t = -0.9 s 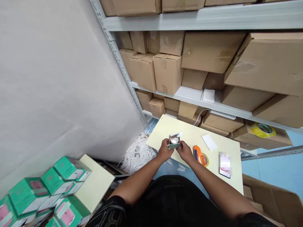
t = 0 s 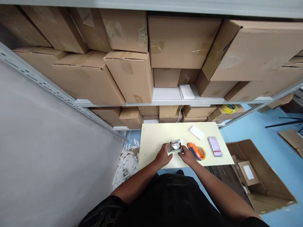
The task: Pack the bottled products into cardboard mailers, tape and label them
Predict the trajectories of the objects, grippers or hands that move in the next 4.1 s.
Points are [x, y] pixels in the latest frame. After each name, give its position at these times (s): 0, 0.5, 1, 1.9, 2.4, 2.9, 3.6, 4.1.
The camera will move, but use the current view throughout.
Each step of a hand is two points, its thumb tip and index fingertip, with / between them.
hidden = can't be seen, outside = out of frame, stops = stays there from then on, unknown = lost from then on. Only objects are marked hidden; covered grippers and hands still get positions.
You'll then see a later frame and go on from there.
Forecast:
small green product box: [175, 149] [179, 147] [179, 147] [181, 145] [181, 146] [179, 147] [175, 145] [175, 145]
pale blue bottle with strap: [176, 146] [178, 145] [178, 146] [180, 142] [179, 143] [178, 144] [177, 134] [181, 135]
left hand: [171, 155]/[171, 145] [176, 147]/[178, 140] [178, 147]/[178, 139] [180, 142]/[182, 141] [180, 146]/[181, 142] [179, 150]/[178, 142] [172, 129]/[168, 120] [172, 119]/[167, 113]
right hand: [180, 153]/[179, 149] [181, 148]/[182, 148] [182, 150]/[181, 147] [178, 150]/[178, 142] [178, 149]/[178, 142] [178, 151]/[177, 144] [180, 150]/[179, 137] [186, 133]/[178, 132]

